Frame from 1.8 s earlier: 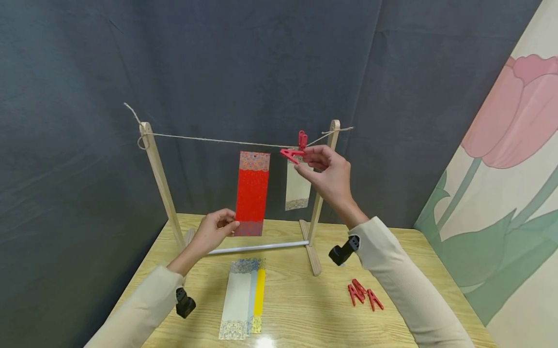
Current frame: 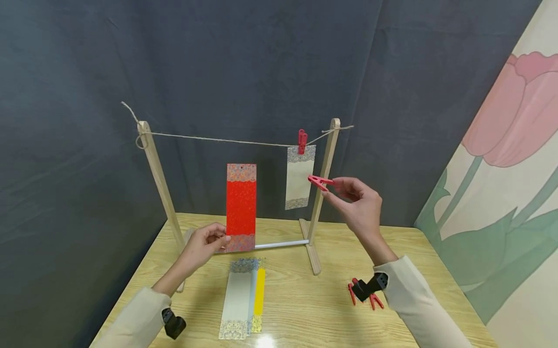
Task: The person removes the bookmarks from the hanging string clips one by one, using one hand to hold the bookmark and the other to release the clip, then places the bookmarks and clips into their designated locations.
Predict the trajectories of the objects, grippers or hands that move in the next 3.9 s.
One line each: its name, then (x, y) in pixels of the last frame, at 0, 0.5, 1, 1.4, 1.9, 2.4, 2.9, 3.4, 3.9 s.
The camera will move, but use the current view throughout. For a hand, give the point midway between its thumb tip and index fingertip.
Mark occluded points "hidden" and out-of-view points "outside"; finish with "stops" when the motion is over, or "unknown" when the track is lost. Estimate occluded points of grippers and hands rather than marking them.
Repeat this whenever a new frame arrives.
red bookmark with patterned ends: (242, 208) (240, 218) (237, 224) (234, 230) (235, 238) (234, 247) (232, 257) (232, 264) (233, 275)
red clothespin: (319, 182) (329, 194) (342, 202) (347, 211) (349, 222) (352, 232) (357, 246) (359, 255) (361, 264)
left hand: (236, 238) (235, 247) (232, 253) (228, 258) (228, 264) (227, 272) (226, 282) (226, 288) (226, 300)
right hand: (335, 188) (345, 202) (357, 212) (361, 220) (364, 231) (367, 240) (371, 254) (373, 262) (374, 270)

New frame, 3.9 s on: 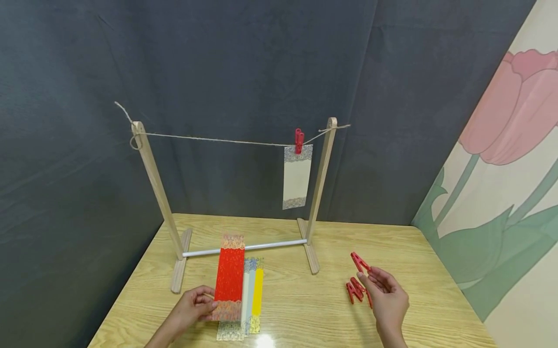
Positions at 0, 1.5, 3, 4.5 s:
red bookmark with patterned ends: (230, 276) (229, 289) (229, 297) (229, 297)
red clothespin: (359, 263) (372, 283) (374, 296) (373, 298)
left hand: (223, 301) (222, 314) (221, 320) (221, 322)
right hand: (372, 270) (381, 288) (387, 304) (384, 309)

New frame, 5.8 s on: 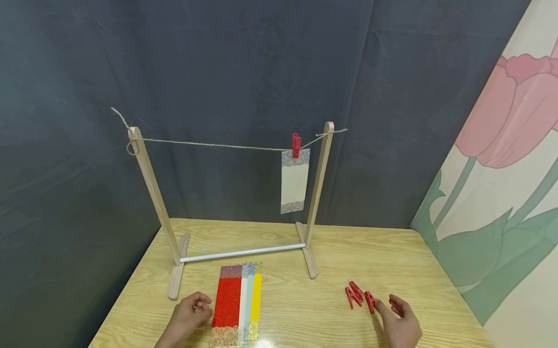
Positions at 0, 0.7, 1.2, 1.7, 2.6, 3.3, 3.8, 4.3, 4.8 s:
left hand: (218, 308) (220, 293) (227, 284) (232, 275) (240, 257) (246, 240) (250, 229) (254, 221) (259, 218)
right hand: (391, 298) (385, 278) (380, 268) (373, 256) (361, 240) (355, 222) (350, 209) (343, 197) (341, 182)

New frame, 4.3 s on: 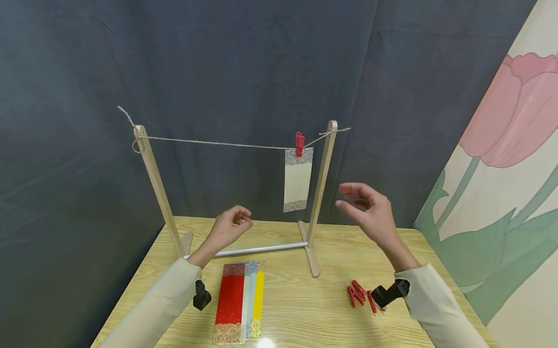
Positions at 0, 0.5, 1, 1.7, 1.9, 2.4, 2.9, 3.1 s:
left hand: (257, 220) (262, 216) (264, 214) (266, 207) (267, 206) (269, 204) (273, 203) (274, 202)
right hand: (346, 196) (344, 180) (335, 169) (328, 154) (328, 151) (325, 143) (317, 136) (313, 135)

